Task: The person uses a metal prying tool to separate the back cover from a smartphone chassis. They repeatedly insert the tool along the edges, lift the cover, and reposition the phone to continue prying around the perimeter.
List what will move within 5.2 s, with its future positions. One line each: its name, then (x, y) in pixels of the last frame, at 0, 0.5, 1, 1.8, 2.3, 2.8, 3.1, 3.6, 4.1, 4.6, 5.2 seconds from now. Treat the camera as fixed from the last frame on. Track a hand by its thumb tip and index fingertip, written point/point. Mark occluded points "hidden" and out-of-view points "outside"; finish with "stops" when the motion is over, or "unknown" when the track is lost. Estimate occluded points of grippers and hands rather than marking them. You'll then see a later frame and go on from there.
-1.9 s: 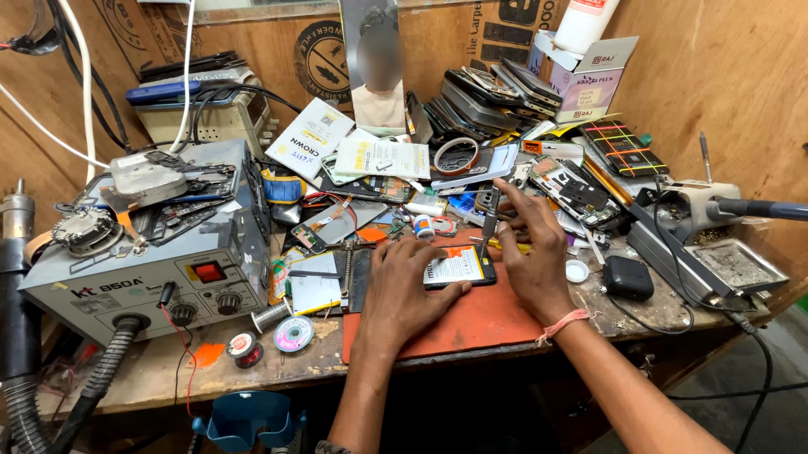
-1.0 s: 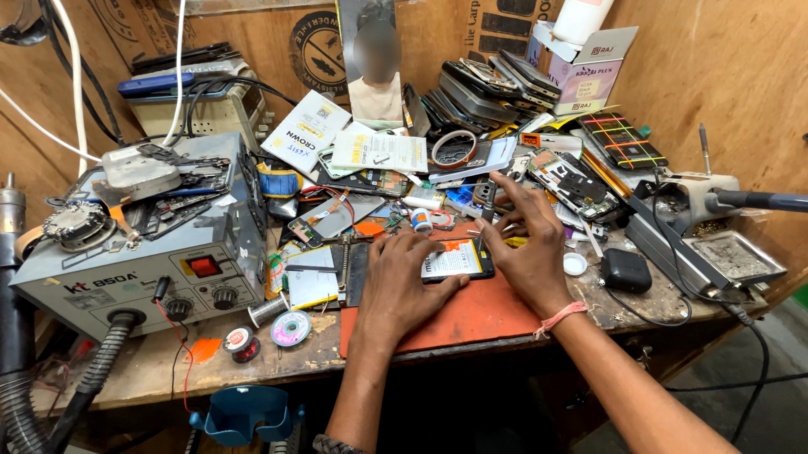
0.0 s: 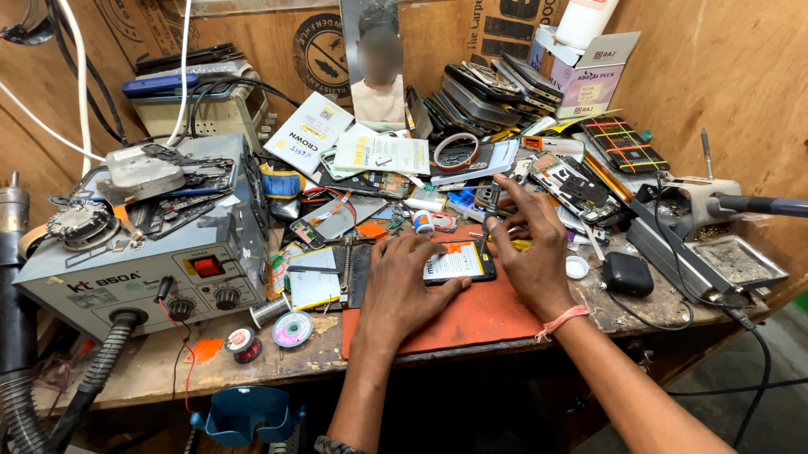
right hand: (490, 222)/(496, 176) (497, 221)/(497, 172) (497, 222)/(497, 173) (486, 226)/(498, 176) (491, 226)/(497, 175) (495, 226)/(498, 174) (478, 233)/(496, 176) (477, 237)/(492, 175) (491, 217)/(495, 176) (497, 214)/(496, 175) (497, 227)/(497, 175)

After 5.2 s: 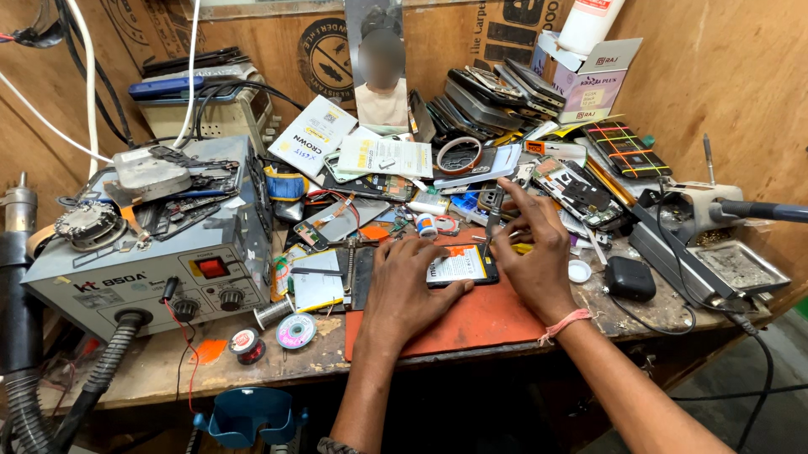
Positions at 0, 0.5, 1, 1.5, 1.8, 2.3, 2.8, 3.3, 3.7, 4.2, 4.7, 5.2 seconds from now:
right hand: (500, 230)/(500, 179) (488, 233)/(498, 179) (489, 231)/(500, 180) (490, 230)/(502, 181) (496, 224)/(502, 181) (491, 230)/(501, 180) (500, 231)/(502, 180) (495, 229)/(501, 181) (501, 227)/(502, 180) (491, 230)/(500, 182) (498, 231)/(504, 181) (496, 228)/(522, 179)

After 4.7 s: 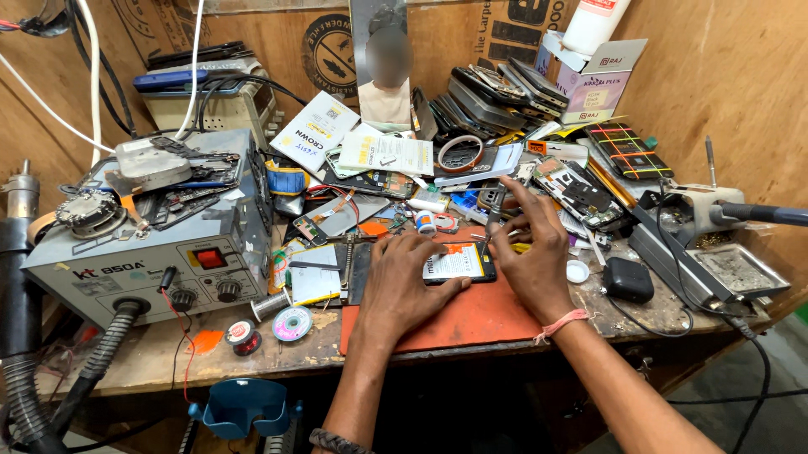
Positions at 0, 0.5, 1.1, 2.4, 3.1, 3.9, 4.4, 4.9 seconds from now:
slim metal screwdriver-like tool: (494, 221) (503, 216) (481, 228) (491, 224) (512, 224) (508, 227) (501, 230) (500, 227)
left hand: (467, 286)/(441, 253) (467, 284)/(442, 251) (455, 269)/(446, 257) (362, 253)/(349, 248) (468, 292)/(452, 264) (466, 284)/(454, 261) stops
right hand: (496, 228)/(503, 177) (495, 225)/(521, 176) (485, 233)/(497, 190) (492, 225)/(507, 187) (506, 221)/(526, 184) (495, 227)/(508, 187) (481, 233)/(493, 194) (492, 229)/(495, 186)

